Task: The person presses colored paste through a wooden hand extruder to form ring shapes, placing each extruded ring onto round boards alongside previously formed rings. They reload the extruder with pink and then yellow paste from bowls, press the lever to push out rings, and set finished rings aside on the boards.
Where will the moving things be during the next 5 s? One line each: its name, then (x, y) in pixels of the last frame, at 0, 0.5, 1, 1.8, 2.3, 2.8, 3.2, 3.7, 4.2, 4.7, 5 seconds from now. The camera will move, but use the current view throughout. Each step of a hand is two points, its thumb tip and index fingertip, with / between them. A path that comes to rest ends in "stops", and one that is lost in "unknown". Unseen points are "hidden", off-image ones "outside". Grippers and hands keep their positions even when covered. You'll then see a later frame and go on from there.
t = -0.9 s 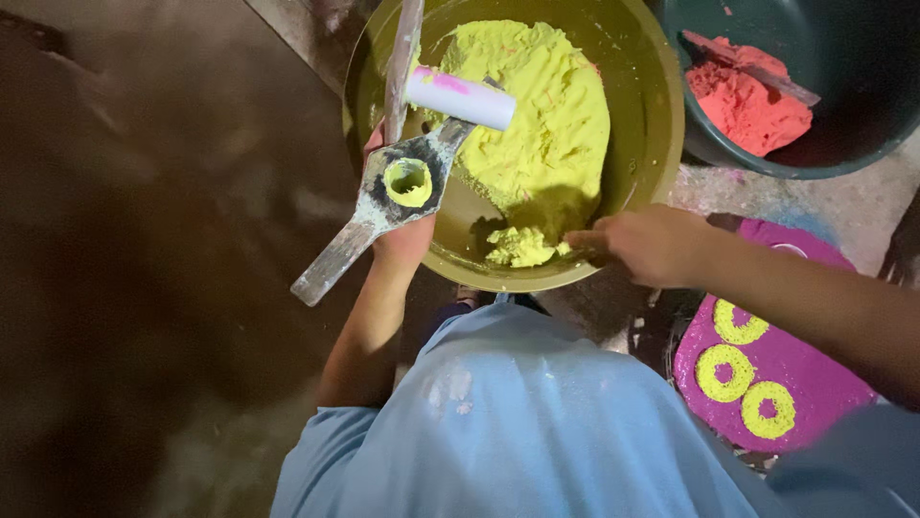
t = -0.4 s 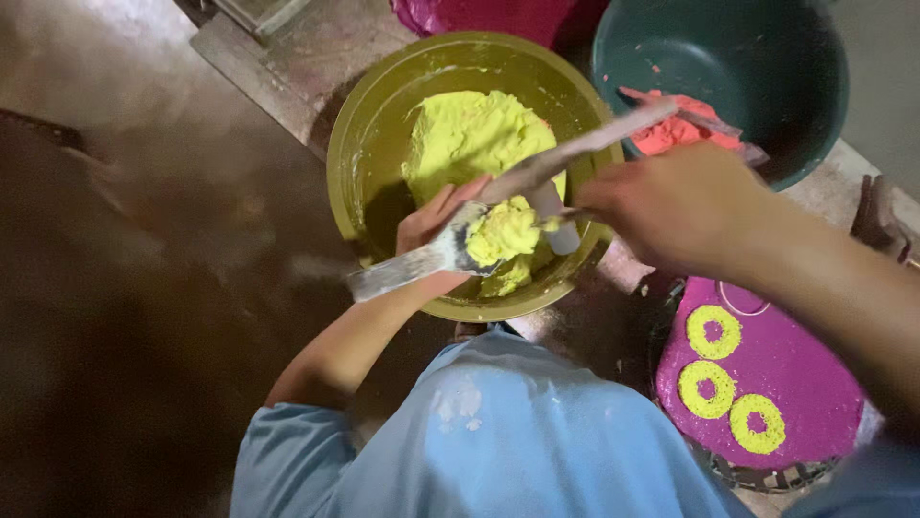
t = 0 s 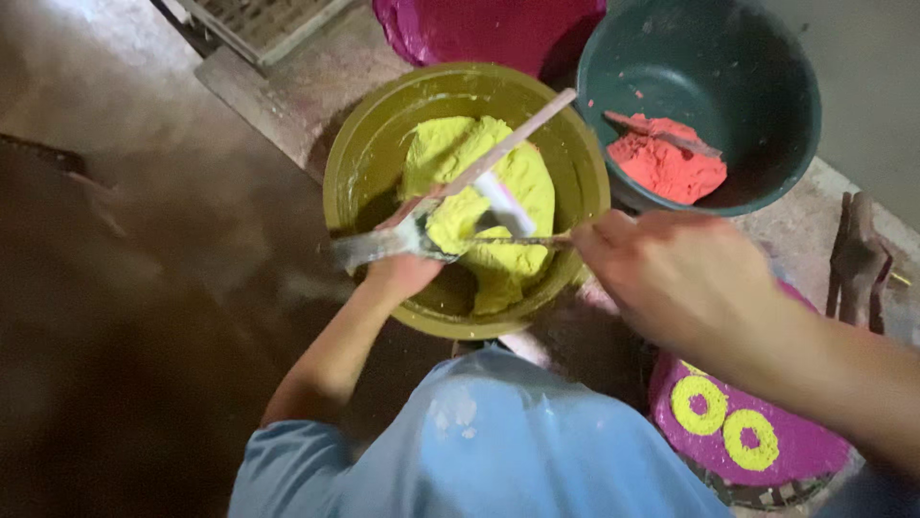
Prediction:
wooden hand extruder with white plunger: (431, 230) (422, 213) (472, 219) (509, 151) (496, 119) (763, 376) outside (810, 473) outside outside outside
wooden spatula with yellow paste residue: (525, 240) (546, 220) (563, 252) (551, 227) (541, 245) stops
round purple board with yellow rings on a woven base: (747, 403) (747, 403) (747, 403) (747, 403) (747, 403) (747, 403) (747, 403) (747, 403) (728, 374) (737, 390) (767, 402)
small lump of yellow paste: (456, 220) (451, 207) (508, 221) (529, 158) (504, 124) hidden hidden hidden hidden hidden hidden
left hand: (470, 236)/(468, 198) (456, 225)/(451, 175) (507, 238)/(516, 210) (532, 163)/(522, 92) (482, 85)/(480, 57) (658, 406)/(683, 392) outside/(761, 496) (773, 451)/(814, 431) (653, 328)/(655, 307) (650, 422)/(645, 381) (673, 382)/(693, 360)
right hand: (598, 272)/(578, 243) (626, 266)/(612, 244) (653, 302)/(643, 273) (570, 250)/(570, 200) (555, 265)/(547, 228) outside outside outside outside outside outside

